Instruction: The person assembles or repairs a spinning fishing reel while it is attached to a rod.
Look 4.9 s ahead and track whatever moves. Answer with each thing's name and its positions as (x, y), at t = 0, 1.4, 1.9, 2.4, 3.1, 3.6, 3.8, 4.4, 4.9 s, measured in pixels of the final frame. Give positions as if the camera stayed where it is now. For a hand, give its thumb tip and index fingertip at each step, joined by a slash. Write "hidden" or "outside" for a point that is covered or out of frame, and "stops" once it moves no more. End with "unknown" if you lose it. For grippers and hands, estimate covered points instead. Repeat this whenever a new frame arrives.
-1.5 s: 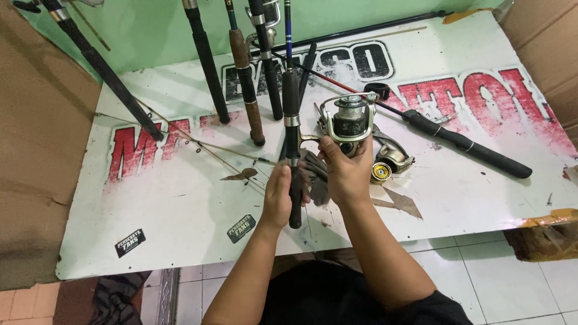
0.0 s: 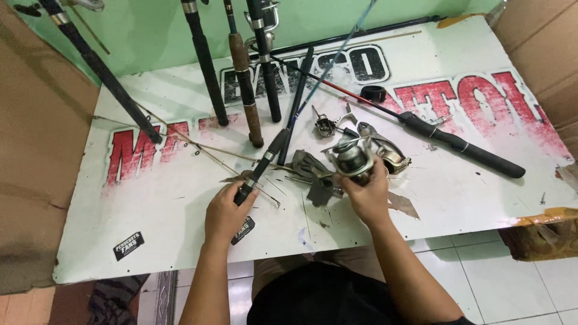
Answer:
silver spinning reel: (352, 161) (322, 175) (318, 151) (322, 159) (306, 147) (297, 155) (293, 155) (285, 145) (300, 140)
short blue fishing rod with black handle: (284, 135) (283, 86) (266, 33) (350, 75) stops
left hand: (258, 192)/(245, 186) (279, 193)/(277, 188) (272, 180)/(266, 168) (266, 195)/(264, 186) (281, 169)/(291, 142) (270, 169)/(275, 149) (263, 160)/(274, 139) (265, 151)/(277, 134) (304, 167)/(296, 147)
right hand: (337, 176)/(356, 155) (321, 187)/(342, 169) (319, 165)/(342, 142) (323, 174)/(342, 150) (307, 174)/(326, 133) (323, 146)/(317, 121) (321, 145)/(311, 117) (321, 163)/(318, 131) (328, 148)/(326, 122)

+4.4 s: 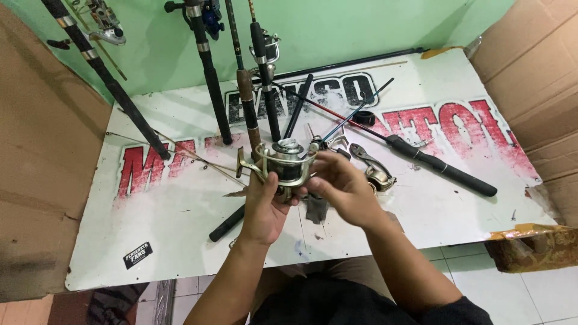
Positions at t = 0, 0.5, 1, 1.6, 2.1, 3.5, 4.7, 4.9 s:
silver spinning reel: (286, 167) (298, 162) (277, 153) (285, 155) (289, 159) (297, 163) (282, 153) (281, 153)
left hand: (270, 173)/(279, 158) (301, 185)/(294, 167) (285, 175)/(281, 163) (290, 177)/(280, 166) (294, 182)/(283, 171) (297, 186)/(286, 175) (284, 173)/(275, 159) (285, 174)/(276, 161)
right hand: (315, 182)/(313, 155) (321, 170)/(319, 149) (309, 193)/(307, 190) (319, 173)/(320, 157) (309, 183)/(314, 153) (317, 170)/(315, 157) (330, 179)/(328, 184) (329, 179)/(328, 184)

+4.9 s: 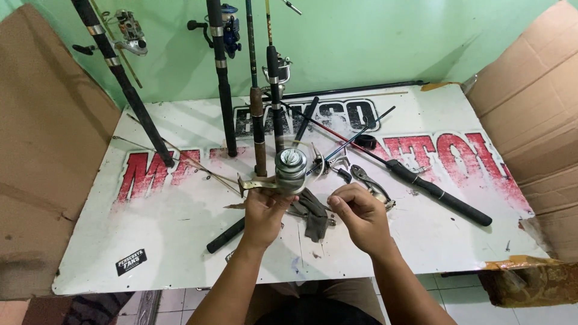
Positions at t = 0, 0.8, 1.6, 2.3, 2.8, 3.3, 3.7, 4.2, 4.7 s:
silver spinning reel: (289, 173) (303, 200) (288, 213) (293, 211) (291, 213) (291, 218) (291, 212) stops
left hand: (291, 194)/(283, 181) (292, 215)/(287, 198) (277, 211)/(278, 201) (280, 198)/(286, 202) (272, 194)/(287, 200) (279, 194)/(290, 202) (272, 192)/(285, 199) (267, 189)/(281, 197) (274, 195)/(278, 195)
right hand: (335, 201)/(332, 206) (320, 208)/(317, 182) (308, 219)/(301, 206) (311, 218)/(306, 208) (313, 220)/(308, 208) (312, 227)/(306, 214) (310, 221)/(310, 209) (312, 217)/(310, 206) (316, 213)/(314, 209)

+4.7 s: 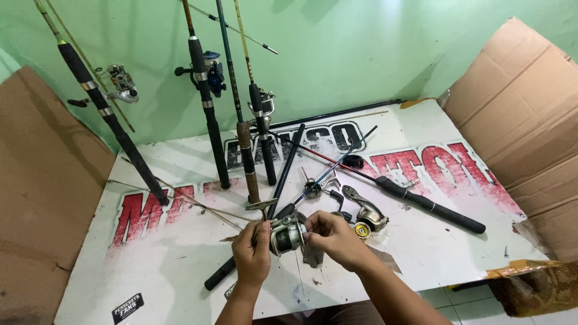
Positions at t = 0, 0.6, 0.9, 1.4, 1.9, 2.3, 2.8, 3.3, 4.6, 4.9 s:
left hand: (265, 222)/(269, 222) (263, 218)/(274, 226) (257, 220)/(268, 224) (260, 215)/(273, 222) (267, 219)/(276, 221) (267, 222)/(273, 220) (275, 226)/(281, 219) (291, 239)/(277, 220) (287, 240)/(276, 222) (285, 240)/(275, 223)

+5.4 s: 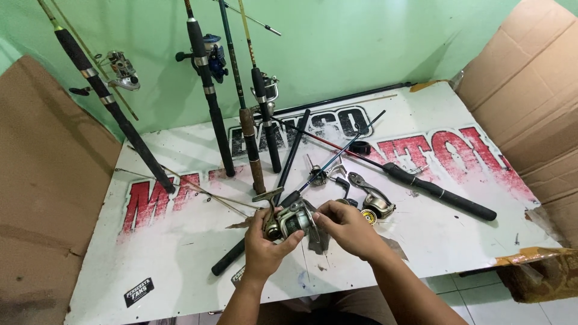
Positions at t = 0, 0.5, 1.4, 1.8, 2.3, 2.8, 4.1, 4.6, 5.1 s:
left hand: (299, 233)/(280, 211) (289, 226)/(279, 210) (293, 229)/(280, 210) (292, 228)/(280, 210) (294, 231)/(277, 212) (292, 229)/(280, 212) (290, 225)/(281, 208) (292, 228)/(282, 213) (294, 229)/(280, 211)

